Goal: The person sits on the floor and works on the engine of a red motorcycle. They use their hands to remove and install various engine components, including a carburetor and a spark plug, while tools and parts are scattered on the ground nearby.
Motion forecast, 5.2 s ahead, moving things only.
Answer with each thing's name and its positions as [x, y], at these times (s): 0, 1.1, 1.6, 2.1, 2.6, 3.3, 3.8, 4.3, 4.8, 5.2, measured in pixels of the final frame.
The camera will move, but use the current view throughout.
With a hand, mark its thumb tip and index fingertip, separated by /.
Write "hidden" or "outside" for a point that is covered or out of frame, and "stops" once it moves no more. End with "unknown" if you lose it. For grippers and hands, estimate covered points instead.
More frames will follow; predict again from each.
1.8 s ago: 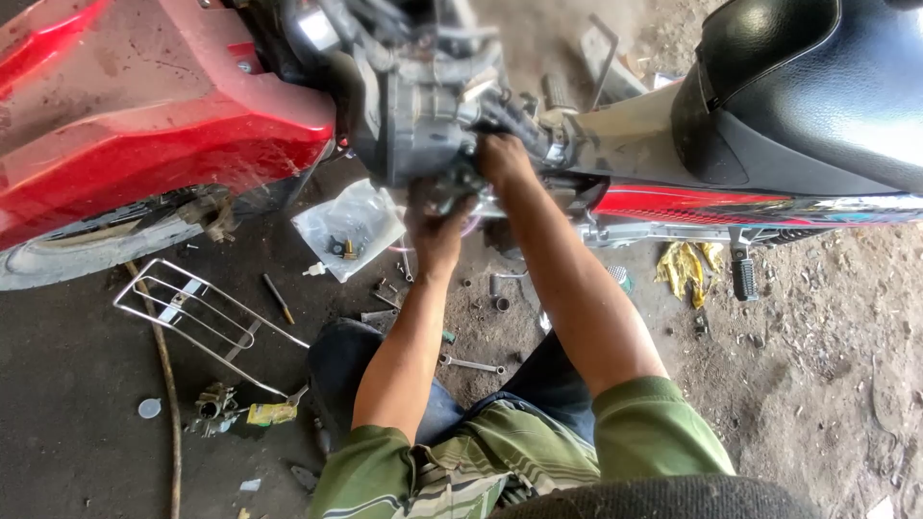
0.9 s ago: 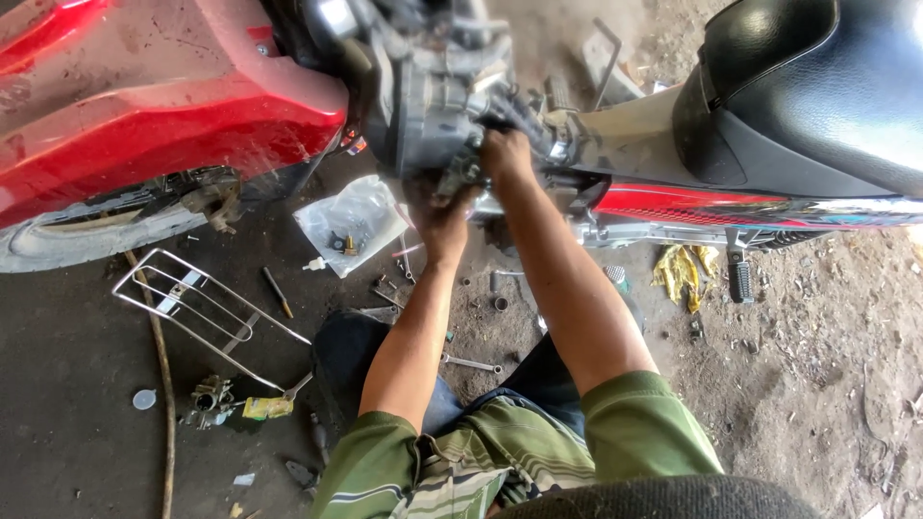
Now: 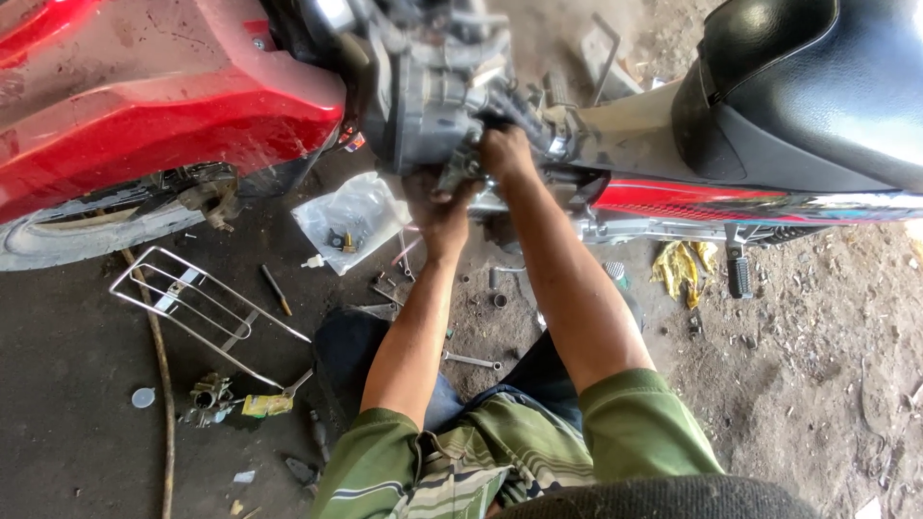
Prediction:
silver carburetor with pink hose: [460, 167] [459, 165] [454, 167] [440, 160] [437, 155] [442, 157] [443, 164] [445, 161] stops
left hand: [496, 165]/[446, 163] [495, 177]/[463, 171] [496, 171]/[465, 178] [479, 168]/[452, 163] [476, 169]/[451, 168] [469, 166]/[457, 175] [469, 171]/[454, 182] [476, 169]/[461, 173] [470, 166]/[457, 172] [466, 176]/[463, 177]
right hand: [473, 147]/[478, 153] [467, 142]/[467, 150] [466, 147]/[471, 151] [465, 124]/[470, 123] [465, 118]/[469, 117] [467, 123]/[470, 125] [468, 129]/[469, 132] [477, 121]/[476, 126] [482, 115]/[477, 122] [488, 122]/[480, 129]

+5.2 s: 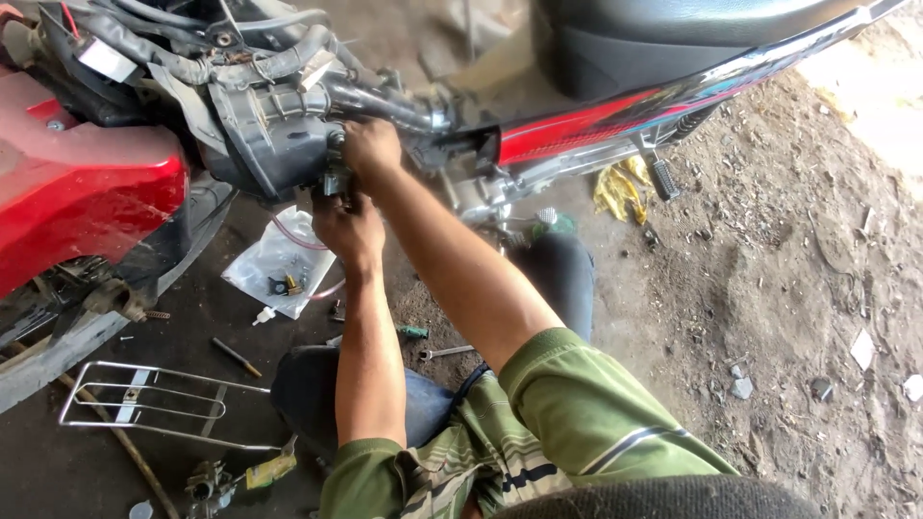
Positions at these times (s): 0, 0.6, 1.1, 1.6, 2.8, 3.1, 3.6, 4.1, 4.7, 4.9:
left hand: [351, 181]/[349, 183] [364, 171]/[350, 173] [369, 169]/[349, 166] [371, 168]/[351, 172] [378, 176]/[352, 164] [373, 174]/[350, 159] [366, 161]/[372, 179] [363, 172]/[353, 155] [364, 151]/[361, 170] [366, 155]/[358, 171]
right hand: [365, 121]/[361, 131] [372, 118]/[363, 132] [372, 163]/[378, 146] [366, 124]/[357, 122] [373, 131]/[360, 138] [364, 130]/[352, 140] [361, 131]/[356, 137] [372, 126]/[357, 134] [365, 139]/[361, 136] [359, 138]/[358, 136]

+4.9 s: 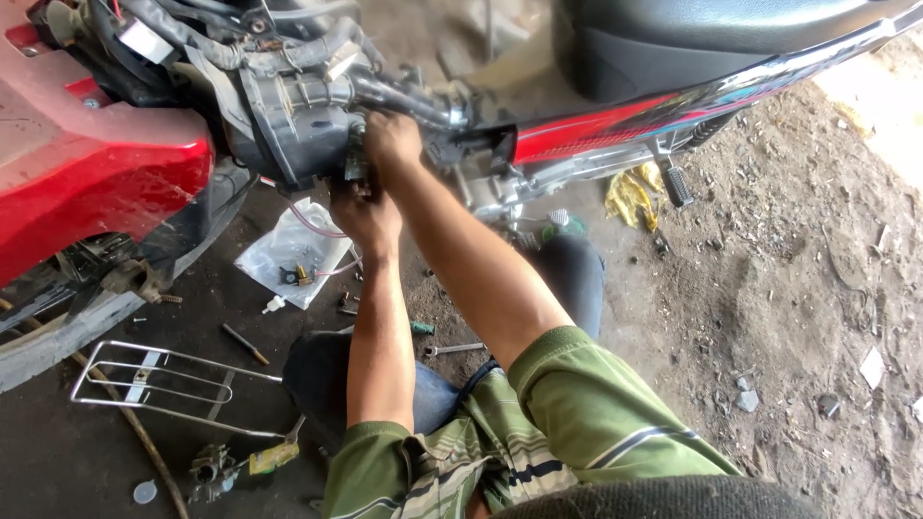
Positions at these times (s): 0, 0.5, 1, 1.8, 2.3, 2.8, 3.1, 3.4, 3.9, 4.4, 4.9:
silver carburetor with pink hose: [356, 159] [361, 163] [365, 159] [367, 160] [374, 167] [378, 161] [379, 159] [383, 157] [384, 152] [395, 158] [383, 156]
left hand: [377, 151]/[369, 167] [393, 169]/[364, 152] [370, 153]/[365, 160] [379, 150]/[362, 159] [366, 167]/[370, 160] [383, 175]/[365, 170] [370, 177]/[363, 166] [362, 169]/[371, 174] [370, 179]/[368, 177] [407, 167]/[406, 177] [366, 170]/[364, 167]
right hand: [371, 134]/[370, 132] [369, 126]/[371, 130] [357, 118]/[368, 117] [367, 124]/[371, 134] [383, 125]/[378, 100] [383, 130]/[371, 133] [395, 128]/[376, 120] [414, 146]/[423, 142] [377, 158]/[399, 133] [432, 166]/[429, 162] [423, 148]/[380, 170]

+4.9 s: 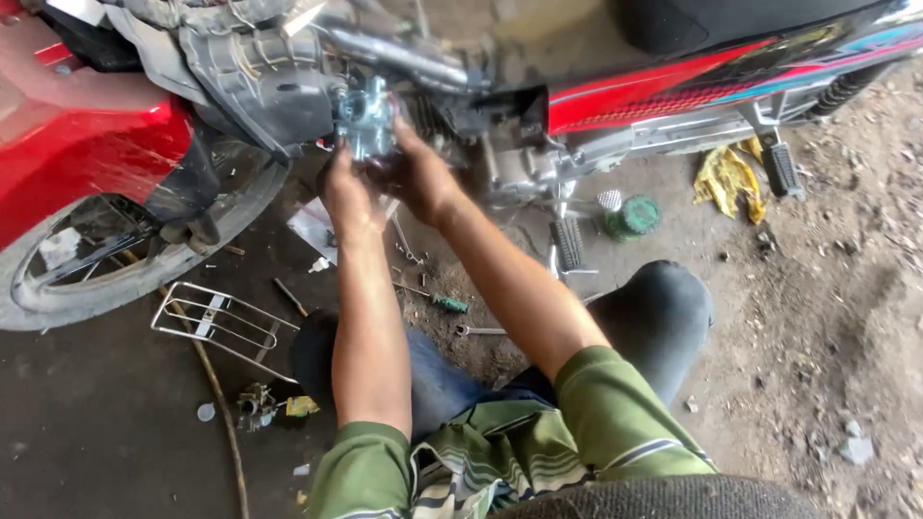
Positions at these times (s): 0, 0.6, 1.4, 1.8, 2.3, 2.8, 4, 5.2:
silver carburetor with pink hose: [366, 121] [389, 114] [387, 116] [380, 114] [376, 119] [382, 115] [382, 117] [367, 123]
left hand: [346, 136]/[354, 133] [365, 173]/[355, 165] outside/[77, 15] outside outside [118, 1]/[124, 2] outside outside
right hand: [396, 112]/[369, 137] [369, 103]/[386, 107] [387, 119]/[386, 112] [379, 119]/[378, 113] [373, 131]/[384, 105] [374, 126]/[380, 105] [373, 130]/[381, 100] [353, 150]/[405, 114]

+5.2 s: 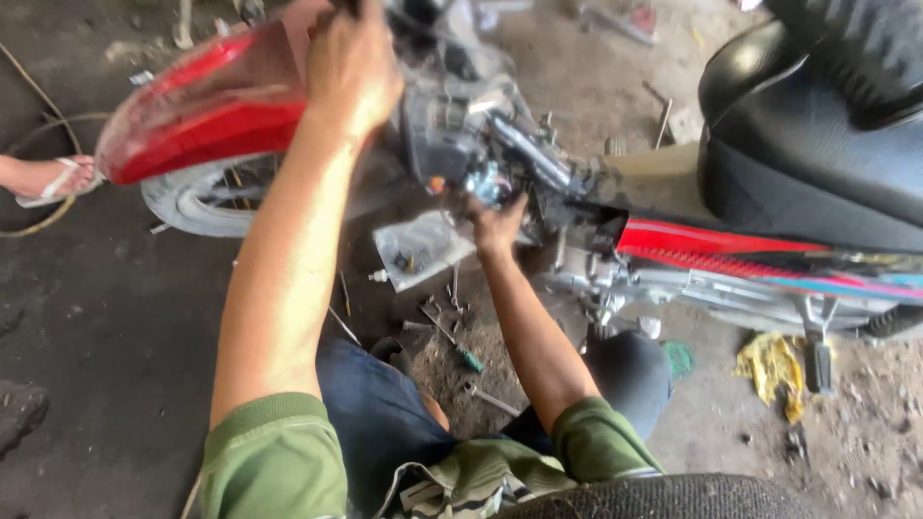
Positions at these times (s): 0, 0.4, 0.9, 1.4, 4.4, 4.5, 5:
silver carburetor with pink hose: [490, 185] [506, 190] [508, 194] [464, 309] [495, 335] stops
left hand: [374, 46]/[374, 18] [368, 64]/[381, 54] [375, 63]/[380, 59] unknown
right hand: [472, 199]/[520, 190] [484, 200]/[495, 193] [499, 203]/[513, 161] [450, 320]/[477, 294] unknown

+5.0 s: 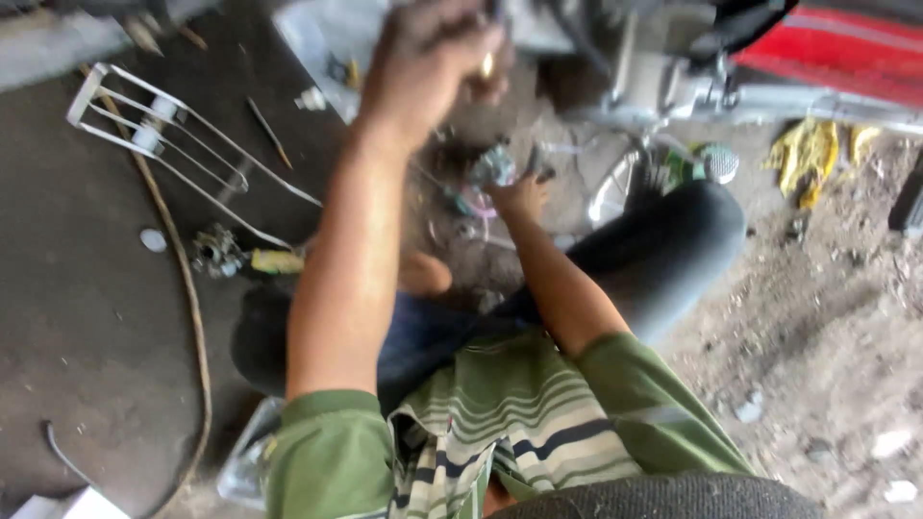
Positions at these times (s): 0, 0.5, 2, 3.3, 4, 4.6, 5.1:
silver carburetor with pink hose: [493, 170] [485, 192] [511, 122] [499, 67] [443, 77] [427, 50] [431, 42]
throttle cable with brass slide: [487, 61] [497, 47] [515, 0] hidden hidden hidden hidden
left hand: [496, 30]/[499, 48] [484, 34]/[504, 6] [539, 9]/outside outside [433, 22]/[461, 1] [439, 40]/outside [454, 38]/outside
right hand: [484, 186]/[540, 169] [467, 202]/[502, 175] [480, 142]/[539, 34] [465, 100]/outside outside outside outside

